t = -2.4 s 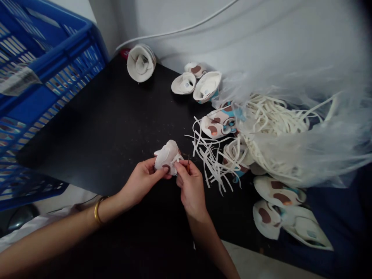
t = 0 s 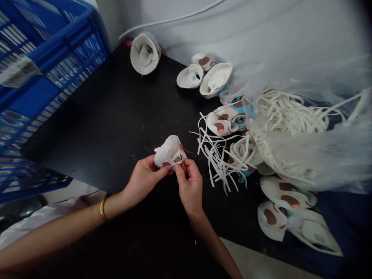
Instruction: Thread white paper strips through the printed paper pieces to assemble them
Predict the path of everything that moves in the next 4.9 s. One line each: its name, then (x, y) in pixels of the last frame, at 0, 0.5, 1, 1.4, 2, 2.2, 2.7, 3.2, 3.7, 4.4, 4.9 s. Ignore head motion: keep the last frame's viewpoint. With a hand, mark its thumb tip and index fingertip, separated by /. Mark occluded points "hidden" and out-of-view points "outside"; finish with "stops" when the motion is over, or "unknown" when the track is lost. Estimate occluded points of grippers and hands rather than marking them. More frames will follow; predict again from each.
white shoe-shaped piece with brown and blue patches and white laces: (169, 153) (166, 150) (164, 149) (166, 148) (168, 143) (161, 145) (166, 164) (166, 163) (176, 163) (165, 162) (166, 159)
small metal threading hook with brown handle: (184, 164) (180, 169) (176, 171) (172, 167) (183, 172) (186, 174) (175, 168) (175, 171) (185, 160) (175, 162) hidden
left hand: (175, 167)/(173, 161) (169, 162)/(169, 159) (168, 161)/(167, 158) (166, 160)/(168, 159) (165, 154)/(169, 153) (162, 152)/(162, 151) (169, 169)/(169, 169) (167, 164)/(168, 166) (160, 160)/(172, 156) (161, 158)/(160, 141) (164, 158)/(163, 146)
right hand: (177, 164)/(176, 165) (177, 170)/(175, 168) (174, 172)/(168, 169) (174, 170)/(168, 171) (172, 162)/(169, 164) (177, 171)/(174, 167) (177, 170)/(172, 171) (181, 176)/(176, 173) (184, 166)/(182, 160) (178, 164)/(175, 165) (173, 162)/(172, 152)

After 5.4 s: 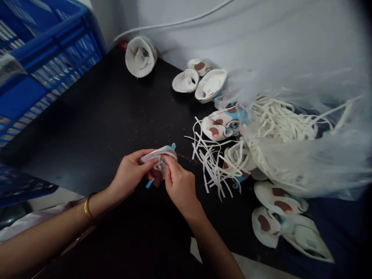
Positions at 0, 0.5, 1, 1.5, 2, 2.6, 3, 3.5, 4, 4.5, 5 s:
white shoe-shaped piece with brown and blue patches and white laces: (158, 162) (160, 161) (159, 163) (162, 168) (166, 169) (164, 168) (166, 168) (163, 167) (162, 167) (167, 175) (174, 171)
small metal threading hook with brown handle: hidden hidden hidden hidden (182, 174) (172, 176) (173, 173) (176, 173) hidden hidden hidden
left hand: (160, 159)/(159, 153) (162, 159)/(160, 158) (158, 162)/(158, 159) (161, 166)/(160, 158) (164, 174)/(169, 166) (165, 172)/(166, 162) (167, 176)/(165, 164) (164, 168)/(162, 160) (162, 168)/(163, 164) (166, 169)/(170, 169) (165, 168)/(160, 168)
right hand: (168, 167)/(162, 154) (171, 163)/(164, 153) (166, 172)/(158, 159) (174, 171)/(170, 164) (177, 174)/(173, 165) (173, 179)/(169, 167) (173, 177)/(170, 166) (168, 171)/(166, 166) (173, 179)/(165, 166) (176, 193)/(168, 184) (189, 165)/(187, 168)

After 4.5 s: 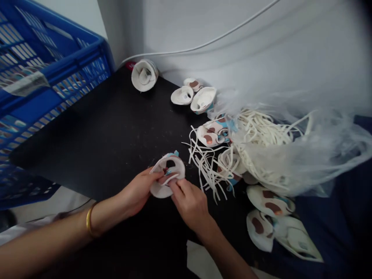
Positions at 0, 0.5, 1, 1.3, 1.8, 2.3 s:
white shoe-shaped piece with brown and blue patches and white laces: (167, 175) (173, 170) (164, 168) (153, 167) (133, 105) (142, 81)
left hand: (166, 170)/(169, 170) (165, 167)/(160, 168) (158, 162)/(160, 159) (147, 166)/(153, 165) (107, 94)/(118, 94) (137, 73)/(134, 74)
right hand: (174, 192)/(167, 184) (186, 165)/(185, 169) (176, 173)/(173, 166) (166, 170)/(163, 163) (152, 116)/(142, 115) (151, 83)/(146, 84)

